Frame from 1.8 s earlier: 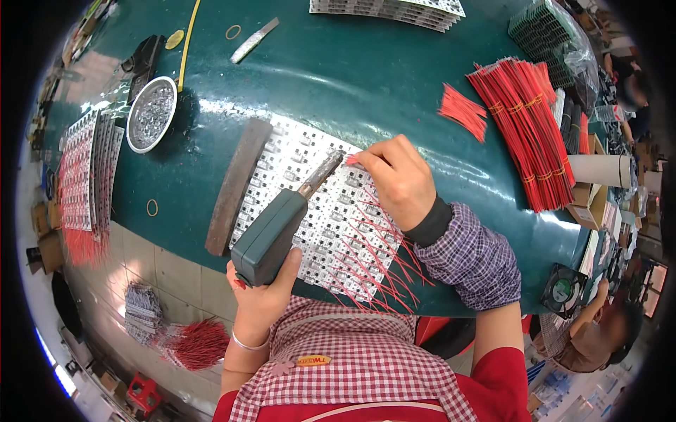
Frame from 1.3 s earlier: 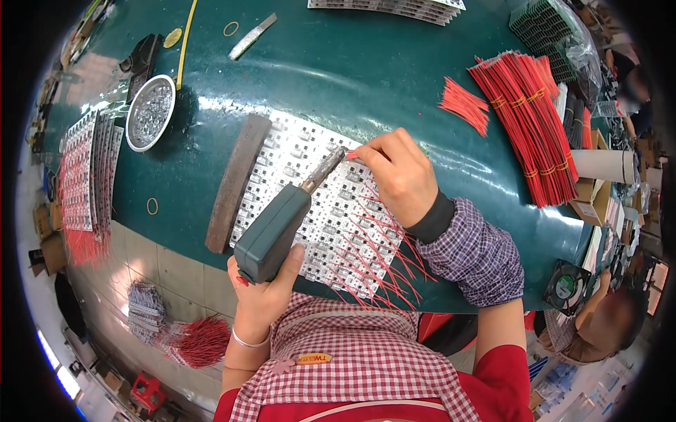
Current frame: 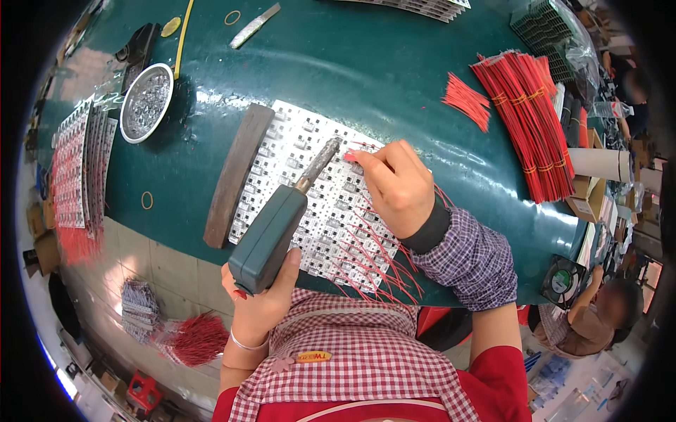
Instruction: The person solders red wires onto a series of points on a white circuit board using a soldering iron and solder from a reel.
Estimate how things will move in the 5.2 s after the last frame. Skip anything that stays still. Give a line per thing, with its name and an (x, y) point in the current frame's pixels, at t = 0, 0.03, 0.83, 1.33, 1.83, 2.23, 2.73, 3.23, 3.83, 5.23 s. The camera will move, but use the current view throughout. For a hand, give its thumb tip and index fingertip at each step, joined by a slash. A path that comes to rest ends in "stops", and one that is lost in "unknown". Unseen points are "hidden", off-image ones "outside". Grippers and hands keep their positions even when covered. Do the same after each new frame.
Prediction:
dark green soldering gun: (278, 219) (278, 219) (292, 216) (284, 219) (273, 229) (280, 231) (284, 230) (273, 233) (276, 235) (269, 240)
small bunch of short red wires: (350, 157) (350, 157) (352, 159) (352, 158) (350, 166) (350, 165) (350, 166) (350, 166) (344, 172) (344, 173)
left hand: (294, 250)/(280, 240) (295, 251)/(281, 240) (300, 249)/(290, 235) (299, 251)/(288, 238) (290, 259)/(277, 245) (293, 262)/(281, 249) (294, 261)/(285, 248) (288, 263)/(276, 248) (289, 265)/(278, 250) (286, 271)/(274, 256)
right hand: (371, 168)/(359, 157) (370, 168)/(359, 157) (369, 169)/(358, 158) (368, 167)/(359, 157) (371, 171)/(361, 161) (371, 170)/(360, 160) (371, 169)/(360, 161) (373, 170)/(359, 162) (362, 183)/(353, 175) (361, 182)/(351, 172)

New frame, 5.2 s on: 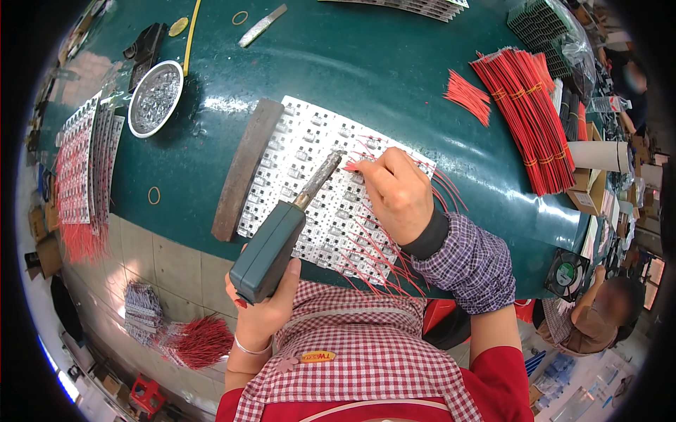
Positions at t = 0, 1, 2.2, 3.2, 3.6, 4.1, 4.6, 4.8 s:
dark green soldering gun: (278, 233) (287, 238) (274, 241) (280, 248) (276, 249) (280, 252) stops
small bunch of short red wires: (352, 167) (350, 173) (344, 182) (345, 180) (343, 184) stops
left hand: (294, 264)/(282, 249) (296, 269)/(287, 258) (292, 269)/(279, 260) (292, 272)/(287, 264) (290, 274)/(282, 267) stops
right hand: (368, 175)/(359, 165) (375, 185)/(363, 173) (361, 190)/(353, 184) (361, 187)/(355, 184) (361, 188)/(355, 185) (364, 196)/(356, 189) (363, 189)/(353, 185) (365, 190)/(352, 185)

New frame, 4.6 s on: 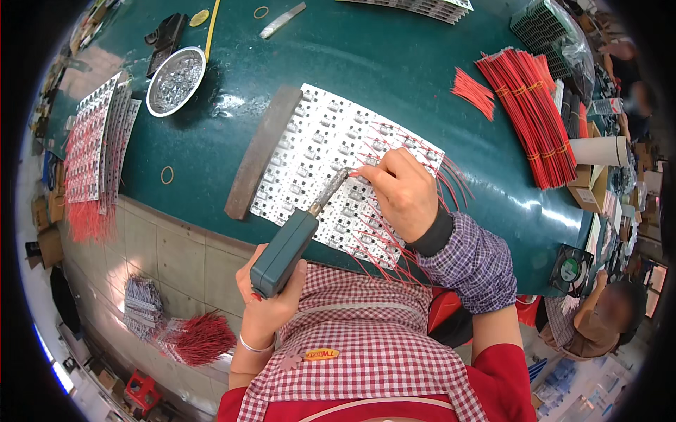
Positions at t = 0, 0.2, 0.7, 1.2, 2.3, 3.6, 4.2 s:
dark green soldering gun: (294, 235) (292, 236) (279, 243) (286, 242) (274, 244) (281, 247) (285, 249)
small bunch of short red wires: (355, 173) (353, 174) (356, 173) (351, 184) hidden (350, 189) (350, 190)
left hand: (300, 263)/(294, 253) (299, 263)/(294, 253) (295, 267)/(287, 257) (296, 267)/(290, 258) (288, 269)/(280, 259) (293, 273)/(285, 265) (292, 275)/(286, 263)
right hand: (373, 176)/(364, 171) (375, 177)/(363, 171) (377, 178)/(366, 171) (369, 191)/(361, 184) unknown

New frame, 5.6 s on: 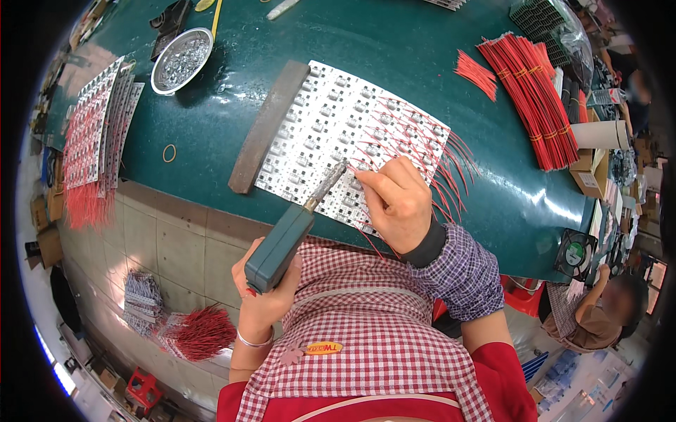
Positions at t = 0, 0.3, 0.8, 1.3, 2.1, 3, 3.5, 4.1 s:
dark green soldering gun: (289, 231) (278, 238) (278, 238) (279, 243) (284, 243) (262, 241) (250, 235) (239, 226)
left hand: (295, 260)/(290, 249) (291, 264)/(284, 251) (291, 262)/(283, 251) (291, 267)/(283, 254) (292, 269)/(286, 259) (283, 267)/(271, 252) (267, 256)/(251, 237) (257, 247)/(242, 229)
right hand: (370, 185)/(361, 174) (370, 184)/(361, 173) (372, 180)/(371, 174) (371, 185)/(371, 179) (374, 182)/(371, 177) (408, 161)/(406, 154) (463, 77)/(467, 73) (463, 75)/(463, 70)

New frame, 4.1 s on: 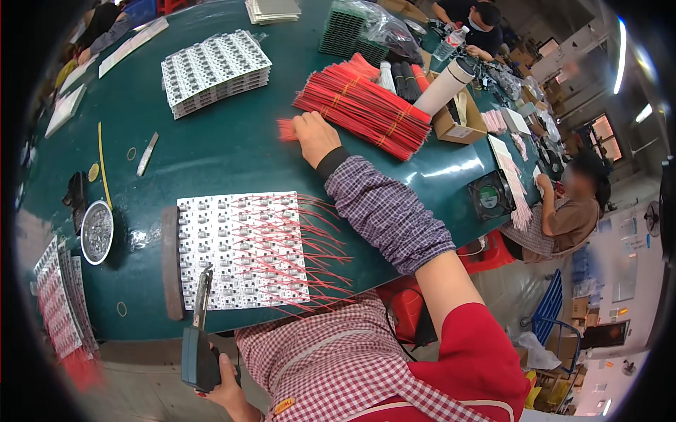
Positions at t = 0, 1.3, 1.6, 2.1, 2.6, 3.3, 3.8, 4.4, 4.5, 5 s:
dark green soldering gun: (196, 343) (234, 344) (236, 344) (232, 356) (233, 355) (239, 355) (241, 355) (237, 359) (234, 360) (231, 362)
small bunch of short red wires: (288, 128) (249, 278) (249, 277) (248, 278) (248, 286) (249, 284) (248, 284) (256, 282) (265, 282) (252, 295)
left hand: (218, 353)/(200, 344) (250, 360)/(239, 355) (251, 360)/(241, 357) (250, 366)/(237, 360) (251, 367)/(238, 360) (254, 369)/(244, 363) (255, 370)/(246, 365) (253, 372)/(241, 364) stops
right hand: (300, 133)/(297, 129) (267, 279)/(251, 276) (267, 279)/(252, 276) (261, 279)/(251, 277) (265, 284)/(255, 283) (263, 282)/(253, 280) (264, 281)/(254, 281) (270, 281)/(261, 280) (282, 279)/(273, 279) (269, 294)/(259, 294)

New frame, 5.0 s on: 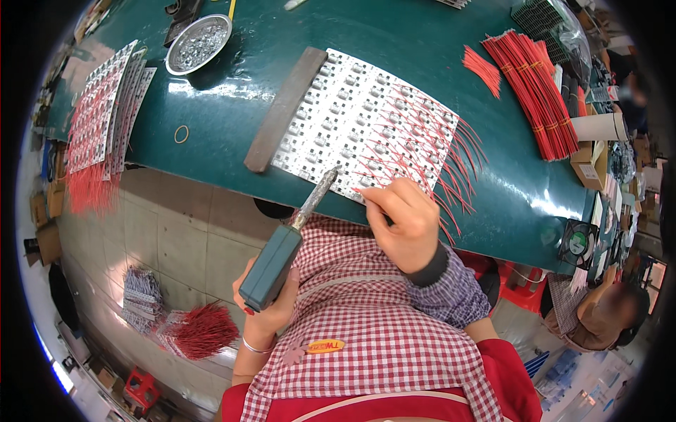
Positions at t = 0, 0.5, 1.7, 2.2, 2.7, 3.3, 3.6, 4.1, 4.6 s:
dark green soldering gun: (279, 250) (284, 253) (287, 262) (276, 257) (284, 261) (289, 261) (280, 269) stops
small bunch of short red wires: (358, 190) (356, 185) (357, 184) (414, 217) (357, 193) (356, 192) (357, 191) (419, 213) (349, 201)
left hand: (293, 272)/(283, 259) (296, 275)/(287, 261) (295, 280)/(289, 268) (290, 280)/(281, 265) (293, 285)/(286, 273) (296, 281)/(290, 272) (291, 288)/(286, 279) stops
right hand: (376, 199)/(370, 193) (368, 194)/(363, 188) (367, 193)/(367, 194) (413, 221)/(414, 218) (364, 197)/(364, 194) (363, 195)/(364, 194) (363, 196)/(364, 195) (416, 220)/(418, 215) (356, 206)/(355, 207)

